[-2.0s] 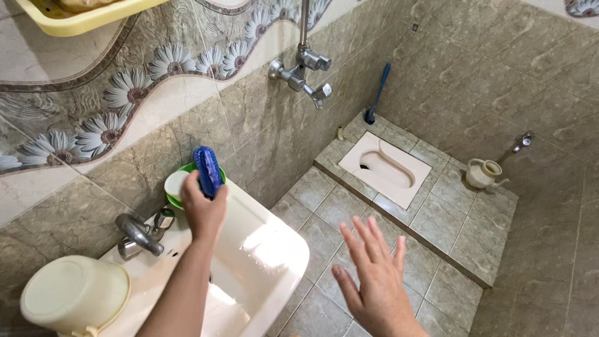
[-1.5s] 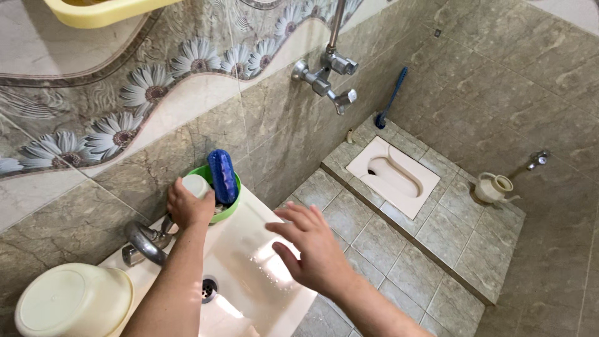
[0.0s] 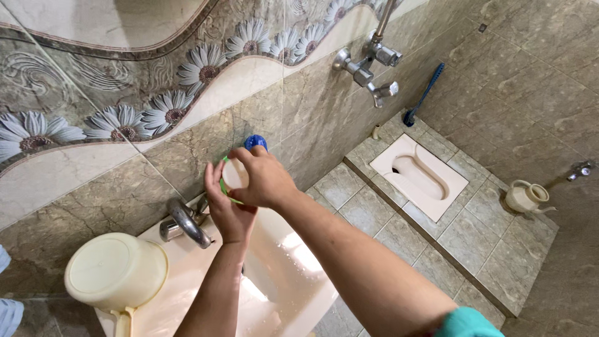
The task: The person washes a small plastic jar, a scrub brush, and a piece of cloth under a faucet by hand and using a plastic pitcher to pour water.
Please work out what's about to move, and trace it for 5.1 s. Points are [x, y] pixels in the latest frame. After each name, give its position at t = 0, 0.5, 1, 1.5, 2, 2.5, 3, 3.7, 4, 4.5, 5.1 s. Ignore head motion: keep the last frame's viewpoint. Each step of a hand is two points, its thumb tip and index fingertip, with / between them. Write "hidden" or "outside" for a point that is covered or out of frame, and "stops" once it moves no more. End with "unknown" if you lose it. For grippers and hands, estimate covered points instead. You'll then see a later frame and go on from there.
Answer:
small white plastic jar: [234, 176] [374, 268] [585, 326] [597, 323] [580, 299] outside outside outside [595, 252] outside outside
round translucent jar lid: [236, 172] [383, 266] outside outside outside outside outside outside outside outside outside
left hand: [256, 186]/[213, 164] [385, 284]/[360, 246] outside/[547, 299] outside/[581, 291] [566, 317]/[567, 276] [590, 264]/outside outside [583, 259]/[585, 216] [587, 281]/[568, 235] outside/[594, 259] outside/[587, 245]
right hand: [235, 195]/[232, 155] [360, 288]/[380, 243] outside/[577, 300] outside outside outside outside outside outside outside outside

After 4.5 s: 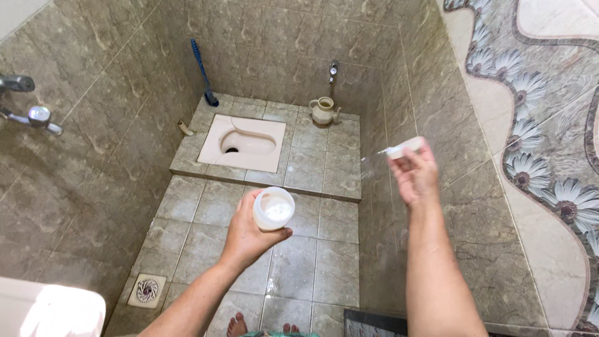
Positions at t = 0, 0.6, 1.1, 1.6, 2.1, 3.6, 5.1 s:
small white plastic jar: [273, 209] [253, 206] [207, 208] [107, 220] [22, 261] [59, 200] [32, 264]
round translucent jar lid: [405, 148] [401, 180] [358, 154] [252, 127] [127, 127] [104, 197] [176, 171]
left hand: [290, 230]/[267, 193] [277, 225]/[246, 191] [234, 223]/[198, 194] [139, 229]/[96, 207] [58, 262]/[9, 249] [76, 210]/[19, 182] [76, 253]/[11, 264]
right hand: [406, 150]/[412, 137] [410, 181]/[409, 173] [361, 155]/[365, 145] [253, 123]/[257, 116] [121, 139]/[133, 115] [113, 176]/[87, 193] [179, 161]/[174, 162]

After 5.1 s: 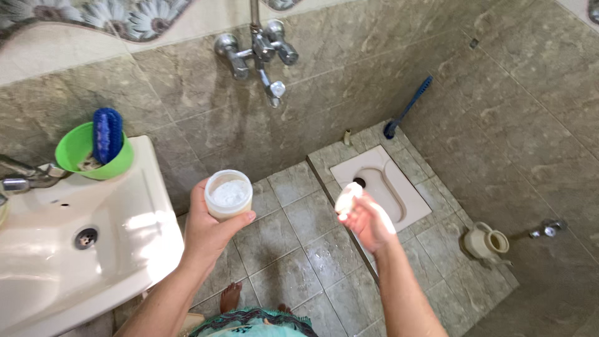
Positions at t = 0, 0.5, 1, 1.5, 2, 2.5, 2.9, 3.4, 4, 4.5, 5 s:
small white plastic jar: [228, 195] [224, 207] [177, 232] [215, 288] outside outside outside outside outside outside outside
round translucent jar lid: [348, 198] [324, 217] [287, 248] outside outside outside outside outside outside outside outside
left hand: [251, 215]/[221, 181] [246, 230]/[221, 191] [199, 256]/[174, 209] [223, 324]/[216, 264] outside outside outside outside outside outside outside
right hand: [360, 198]/[353, 188] [339, 215]/[328, 208] [292, 249]/[290, 236] outside outside outside outside outside outside outside outside

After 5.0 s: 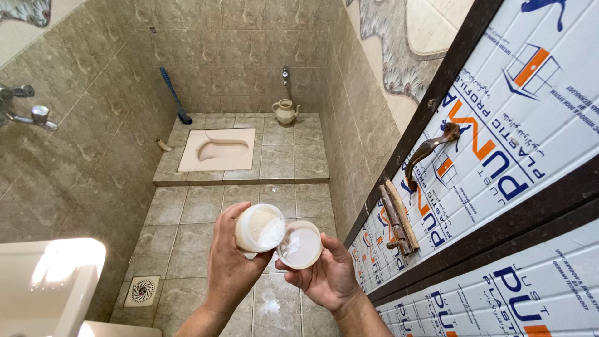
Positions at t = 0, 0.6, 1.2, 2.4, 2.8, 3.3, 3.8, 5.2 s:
small white plastic jar: [259, 228] [286, 215] [293, 149] [427, 256] [472, 300] [452, 278] outside outside
round translucent jar lid: [299, 245] [322, 235] [326, 175] [451, 306] outside outside outside outside
left hand: [276, 244]/[248, 202] [298, 230]/[276, 189] [303, 167]/[288, 124] [424, 282]/[441, 238] [460, 324]/[497, 293] [428, 289]/[474, 278] outside outside
right hand: [326, 232]/[289, 230] [349, 225]/[312, 220] [353, 170]/[319, 159] [486, 328]/[448, 280] outside outside outside outside

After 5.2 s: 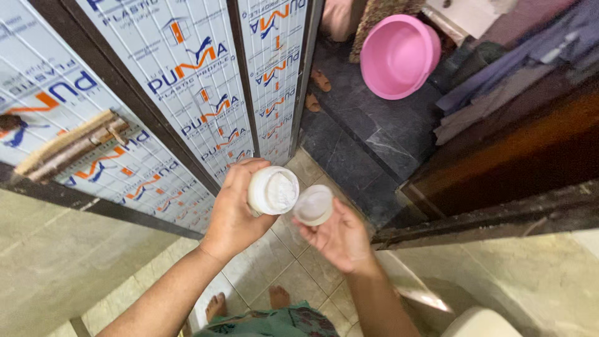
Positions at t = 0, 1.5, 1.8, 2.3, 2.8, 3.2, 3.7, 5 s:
small white plastic jar: [272, 191] [270, 186] [264, 180] [288, 192] [316, 205] [315, 218] [260, 252] outside
round translucent jar lid: [314, 205] [297, 214] [335, 206] [393, 232] [454, 285] [435, 282] [289, 287] outside
left hand: [278, 207]/[265, 164] [270, 196]/[260, 160] [283, 204]/[258, 162] [302, 219]/[283, 174] [328, 233]/[315, 186] [322, 249]/[317, 191] [242, 259]/[271, 229] outside
right hand: [338, 196]/[310, 193] [326, 209]/[288, 196] [360, 209]/[335, 195] [393, 231]/[399, 219] [433, 285]/[468, 270] [420, 286]/[448, 264] [315, 296]/[286, 267] outside

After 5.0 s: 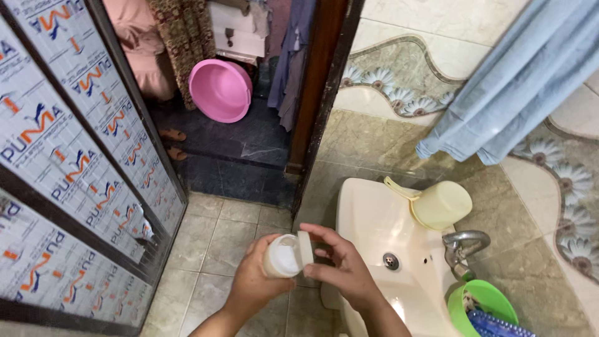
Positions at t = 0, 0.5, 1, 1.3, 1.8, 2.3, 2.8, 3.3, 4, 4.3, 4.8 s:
small white plastic jar: [282, 257] [288, 250] [271, 241] [263, 248] [260, 237] [250, 256] [229, 253] [217, 254] [218, 260] [246, 258] [349, 257]
round translucent jar lid: [305, 253] [332, 220] [303, 220] [274, 244] [264, 235] [264, 263] [240, 256] [221, 252] [227, 259] [254, 259] [356, 257]
left hand: [291, 283]/[280, 235] [298, 276]/[284, 230] [282, 267]/[272, 224] [274, 273]/[268, 228] [259, 262]/[265, 213] [254, 281]/[269, 228] [230, 279]/[244, 229] [218, 283]/[231, 233] [235, 282]/[231, 235] [253, 281]/[253, 237] [339, 280]/[354, 234]
right hand: [308, 271]/[303, 230] [348, 230]/[334, 198] [310, 226]/[299, 194] [278, 267]/[262, 224] [258, 264]/[261, 205] [246, 282]/[255, 234] [219, 280]/[246, 234] [203, 260]/[226, 232] [212, 260]/[235, 244] [237, 264]/[259, 239] [353, 262]/[363, 241]

